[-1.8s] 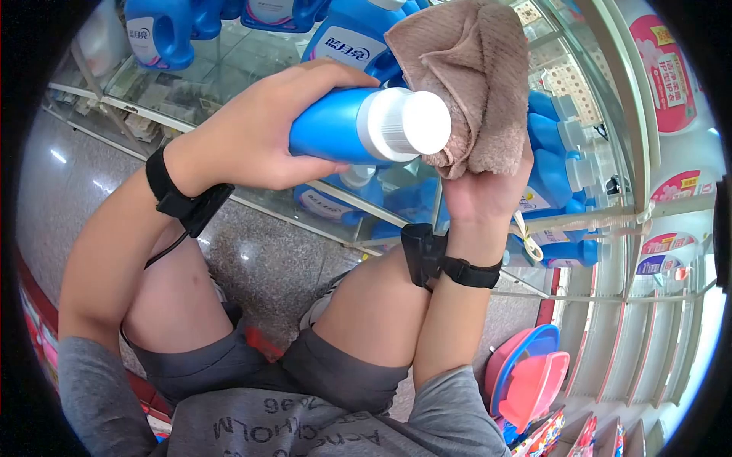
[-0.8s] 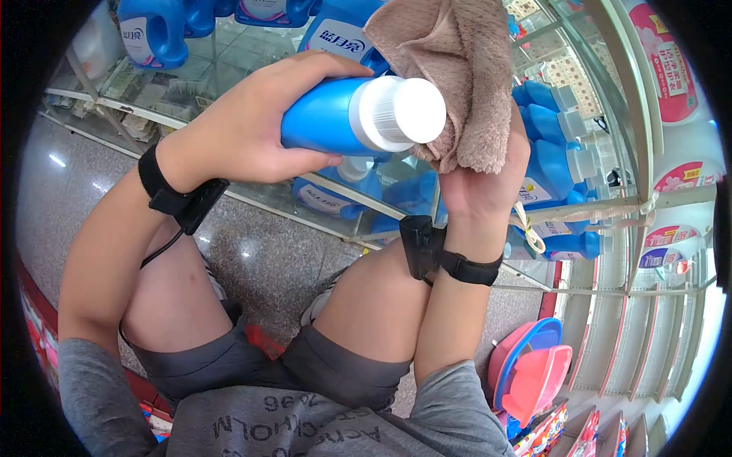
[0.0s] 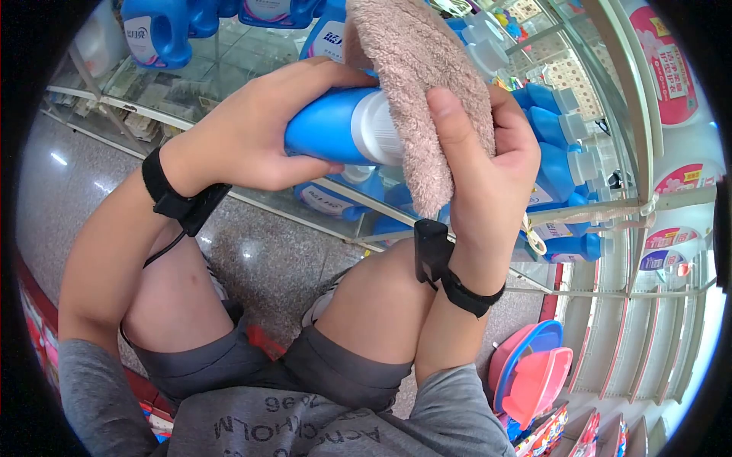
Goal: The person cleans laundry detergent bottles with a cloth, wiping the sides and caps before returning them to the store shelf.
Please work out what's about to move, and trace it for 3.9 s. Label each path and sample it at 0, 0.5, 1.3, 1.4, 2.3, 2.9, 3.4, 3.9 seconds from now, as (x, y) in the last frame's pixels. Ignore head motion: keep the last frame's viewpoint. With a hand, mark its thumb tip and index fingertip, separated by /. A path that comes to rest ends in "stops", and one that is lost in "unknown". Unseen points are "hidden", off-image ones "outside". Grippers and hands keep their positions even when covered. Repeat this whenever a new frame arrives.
blue detergent bottle with white cap: (337, 126) (343, 127) (356, 174) (358, 181) (337, 87) (318, 94) (322, 83) (344, 92)
pinkish-brown cloth: (421, 86) (460, 87) (463, 87) (465, 88) (441, 105) (368, 114) (326, 128) (380, 99)
left hand: (328, 159)/(372, 82) (326, 162)/(372, 87) (327, 183)/(389, 130) (326, 187)/(388, 139) (357, 99)/(355, 28) (324, 34)/(331, 43) (305, 64)/(306, 67) (308, 78)/(311, 27)
right hand: (429, 92)/(444, 85) (494, 100)/(470, 84) (509, 101)/(478, 70) (511, 102)/(480, 70) (478, 89)/(457, 91) (386, 110)/(379, 122) (342, 137)/(348, 153) (367, 103)/(365, 99)

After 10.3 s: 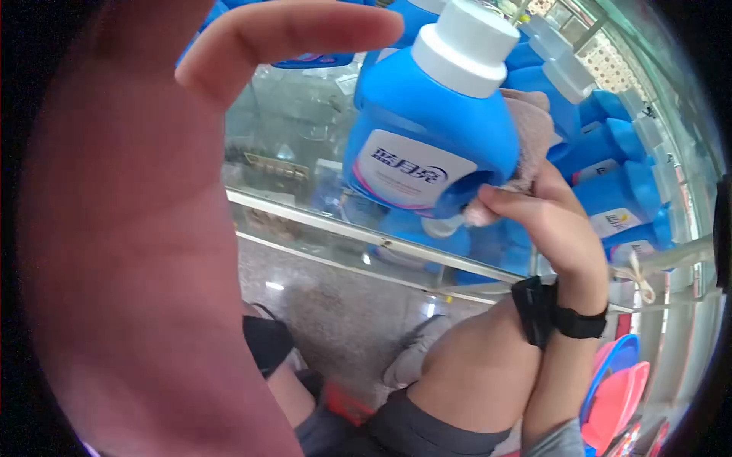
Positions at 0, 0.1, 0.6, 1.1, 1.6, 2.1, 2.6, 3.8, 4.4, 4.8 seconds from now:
blue detergent bottle with white cap: (432, 135) (431, 135) (430, 138) (427, 137) (425, 138) (422, 140) (438, 137) (538, 163) (532, 164) (532, 164)
pinkish-brown cloth: (526, 137) (529, 136) (527, 138) (525, 139) (524, 135) (527, 134) (540, 144) (493, 286) (496, 278) (494, 271)
blue detergent bottle with white cap: (311, 59) (311, 59) (311, 59) (311, 59) (311, 59) (311, 59) (311, 59) (311, 59) (311, 59) (319, 2)
right hand: (486, 187)/(475, 165) (482, 191)/(474, 155) (485, 189)/(478, 159) (482, 187)/(476, 155) (479, 193)/(470, 161) (478, 196)/(467, 169) (523, 179)/(515, 163) (505, 335)/(488, 314) (508, 329)/(496, 309) (509, 316)/(490, 296)

